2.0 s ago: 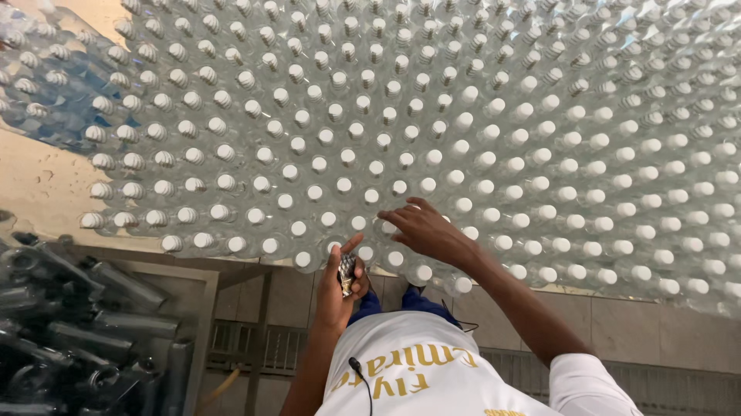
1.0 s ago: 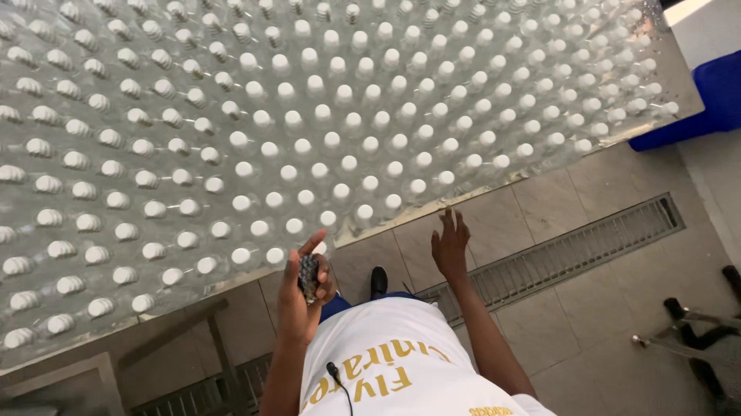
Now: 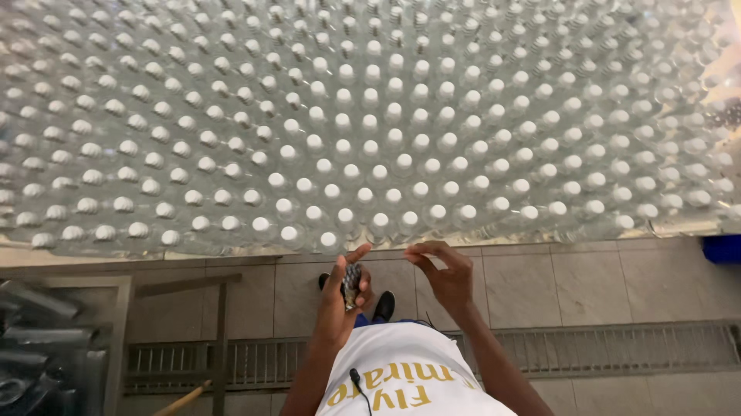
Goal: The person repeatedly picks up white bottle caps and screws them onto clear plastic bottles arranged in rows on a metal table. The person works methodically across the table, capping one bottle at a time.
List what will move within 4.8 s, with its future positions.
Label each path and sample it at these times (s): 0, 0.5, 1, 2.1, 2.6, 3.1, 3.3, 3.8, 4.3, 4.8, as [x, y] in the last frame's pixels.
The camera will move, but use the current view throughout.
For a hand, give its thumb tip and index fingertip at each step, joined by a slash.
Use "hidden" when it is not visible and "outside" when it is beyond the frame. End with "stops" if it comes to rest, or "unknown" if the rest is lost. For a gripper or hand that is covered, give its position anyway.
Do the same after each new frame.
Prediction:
bunch of striped plastic cap seals: [351, 285] [291, 287] [233, 270] [209, 266] [222, 269] [240, 265] [237, 262] [255, 259] [273, 269] [266, 275]
clear striped cap seal: hidden hidden [234, 243] [233, 212] [237, 221] [252, 223] [256, 222] hidden hidden hidden
left hand: [342, 259]/[371, 245] [275, 261]/[309, 235] [213, 239]/[263, 227] [190, 243]/[222, 230] [204, 248]/[232, 234] [222, 240]/[246, 229] [218, 240]/[243, 228] [232, 236]/[273, 227] [253, 240]/[288, 233] [245, 253]/[268, 240]
right hand: [407, 257]/[410, 250] [286, 288]/[284, 266] [239, 246]/[233, 222] [240, 216]/[227, 208] [244, 213]/[225, 212] [257, 228]/[242, 220] [262, 230]/[245, 222] [250, 258]/[244, 243] [272, 246]/[257, 232] [281, 230]/[272, 227]

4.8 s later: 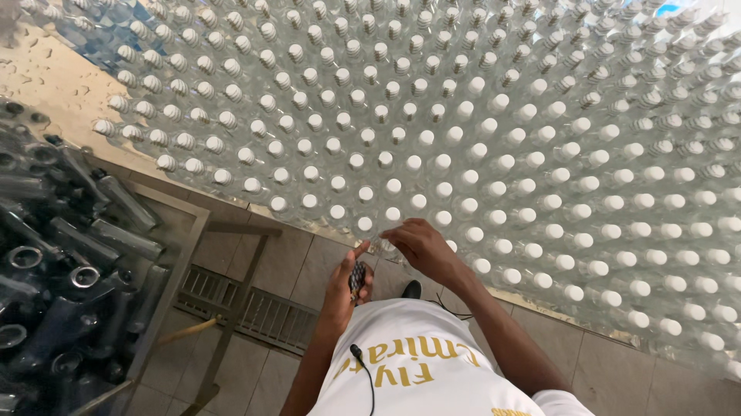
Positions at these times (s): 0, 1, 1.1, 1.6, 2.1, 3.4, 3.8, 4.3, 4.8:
bunch of striped plastic cap seals: [358, 278] [371, 284] [375, 293] [363, 271] [356, 271] [377, 265] [363, 257] [359, 261] [357, 261]
clear striped cap seal: hidden hidden [376, 265] [391, 212] stops
clear striped cap seal: hidden hidden hidden hidden hidden [383, 241] [390, 175] [392, 184] [393, 186]
left hand: [349, 253]/[366, 243] [360, 256]/[378, 239] [369, 259]/[397, 245] [352, 244]/[375, 237] [348, 241]/[371, 234] [373, 228]/[402, 238] [354, 228]/[376, 222] [349, 232]/[372, 226] [347, 232]/[372, 227]
right hand: [390, 243]/[382, 237] [377, 286]/[370, 259] [376, 287]/[366, 262] [390, 211]/[385, 202] [390, 220]/[394, 217] [383, 249]/[375, 232] [391, 174]/[386, 166] [390, 186]/[390, 179] [392, 194]/[386, 178]

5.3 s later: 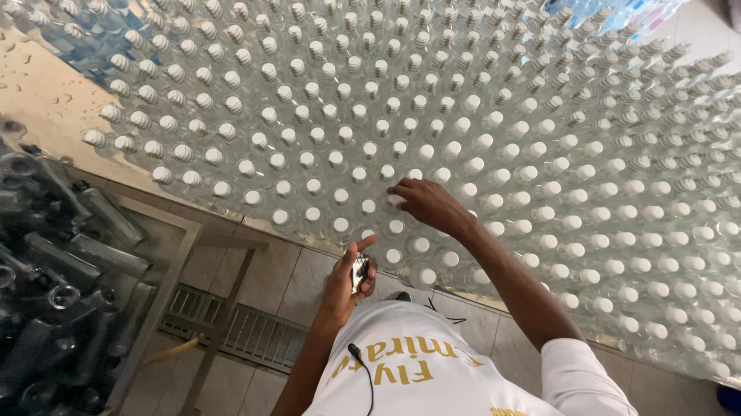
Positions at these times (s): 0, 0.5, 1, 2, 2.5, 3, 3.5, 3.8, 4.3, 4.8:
bunch of striped plastic cap seals: [360, 273] [353, 266] [354, 268] [370, 254] [370, 254] [371, 254] [381, 254] [391, 255] [384, 244] [369, 252]
clear striped cap seal: hidden hidden [359, 247] [415, 170] stops
clear striped cap seal: hidden hidden hidden hidden hidden hidden hidden [394, 231] [422, 165] [430, 147]
left hand: [351, 244]/[373, 238] [347, 236]/[371, 233] [346, 233]/[376, 224] [361, 223]/[387, 223] [360, 224]/[386, 224] [362, 224]/[388, 224] [371, 221]/[395, 218] [381, 226]/[407, 228] [373, 215]/[398, 214] [357, 222]/[383, 220]
right hand: [397, 209]/[390, 194] [400, 211]/[390, 190] [357, 280]/[358, 249] [413, 165]/[407, 157] [417, 175]/[417, 170] [421, 183]/[411, 170] [397, 245]/[388, 219] [399, 249]/[392, 224] [426, 169]/[419, 157] [431, 147]/[430, 136]

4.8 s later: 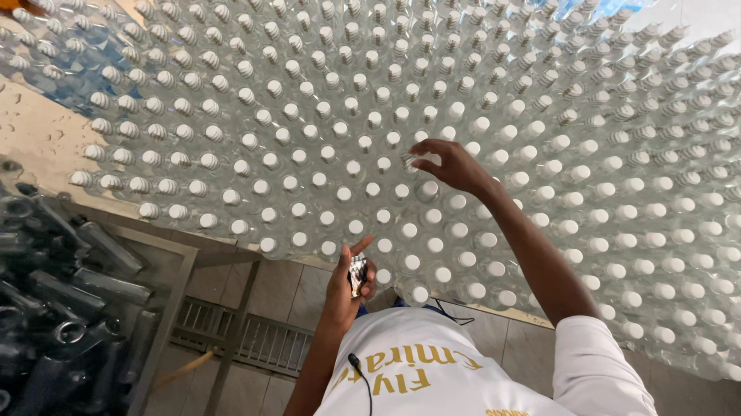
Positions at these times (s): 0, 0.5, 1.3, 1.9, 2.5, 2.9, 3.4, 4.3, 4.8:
bunch of striped plastic cap seals: [358, 275] [362, 273] [389, 271] [364, 276] [363, 271] [361, 270] [401, 236] [394, 267] [356, 259]
clear striped cap seal: hidden hidden [396, 252] [455, 93] [457, 107] [449, 128] [431, 218] [470, 111] [450, 127]
left hand: [342, 247]/[371, 240] [348, 245]/[375, 239] [377, 239]/[407, 237] [352, 252]/[377, 236] [350, 246]/[375, 231] [348, 246]/[375, 230] [422, 228]/[425, 229] [412, 258]/[415, 248] [373, 251]/[377, 241]
right hand: [412, 163]/[412, 151] [411, 170]/[411, 158] [399, 254]/[390, 247] [456, 88]/[454, 80] [459, 113]/[459, 99] [458, 116]/[456, 110] [436, 228]/[432, 205] [476, 109]/[473, 101] [452, 124]/[444, 112]

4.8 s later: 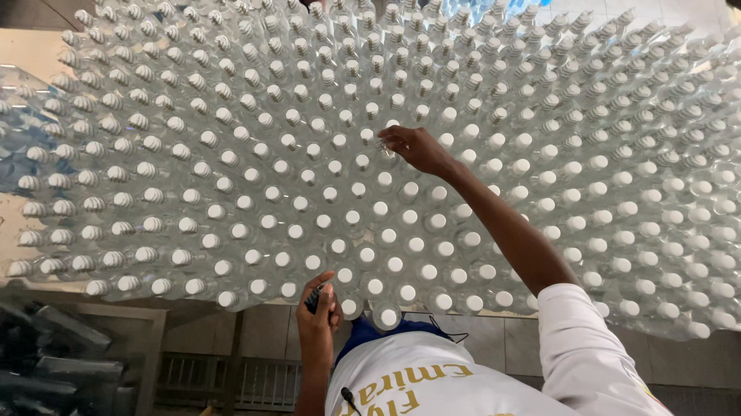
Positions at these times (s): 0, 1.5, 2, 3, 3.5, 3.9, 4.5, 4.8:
bunch of striped plastic cap seals: [314, 299] [360, 310] [367, 286] [334, 286] [331, 288] [337, 286] [392, 287] [402, 287]
clear striped cap seal: hidden hidden [378, 251] [386, 122] [389, 127] [389, 127] hidden hidden
left hand: [329, 288]/[334, 276] [356, 278]/[383, 277] [364, 263]/[386, 247] [321, 267]/[346, 257] [320, 266]/[345, 257] [327, 264]/[352, 258] [388, 257]/[412, 253] [396, 257]/[414, 265]
right hand: [389, 145]/[378, 135] [362, 300]/[359, 283] [384, 252]/[377, 242] [383, 116]/[381, 114] [388, 131]/[383, 122] [389, 137]/[378, 117] [395, 278]/[401, 263] [409, 269]/[400, 260]

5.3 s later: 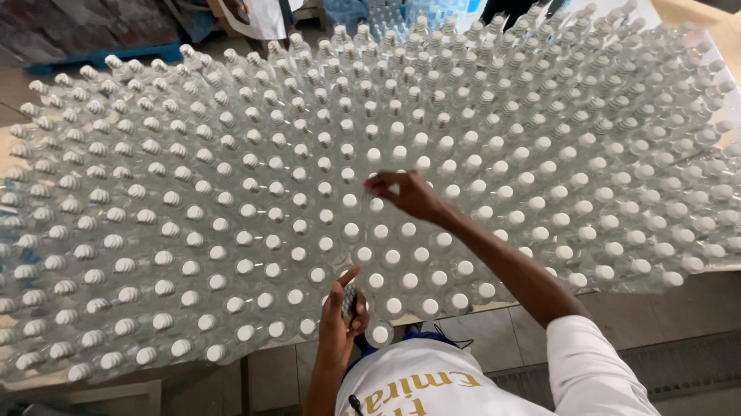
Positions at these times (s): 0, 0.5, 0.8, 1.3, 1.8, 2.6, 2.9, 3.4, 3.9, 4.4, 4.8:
bunch of striped plastic cap seals: [348, 305] [325, 316] [331, 310] [329, 310] [344, 302] [356, 303] [333, 319] [324, 315] [325, 312] [327, 312] [334, 309]
clear striped cap seal: [372, 194] [370, 151] stops
clear striped cap seal: hidden hidden hidden hidden hidden [366, 248] [389, 122] [392, 124] stops
left hand: [336, 285]/[360, 268] [308, 298]/[332, 279] [313, 290]/[340, 275] [315, 291]/[340, 276] [330, 285]/[348, 262] [344, 286]/[366, 267] [318, 298]/[339, 275] [308, 297]/[328, 277] [312, 294]/[332, 275] [313, 294]/[334, 278] [321, 288]/[342, 275]
right hand: [372, 192]/[366, 183] [370, 148]/[364, 142] [378, 154]/[368, 145] [371, 161]/[368, 148] [355, 238]/[343, 220] [373, 250]/[365, 243] [390, 120]/[385, 112] [393, 120]/[386, 118] [396, 127]/[392, 127] [394, 132]/[386, 123] [397, 137]/[386, 116]

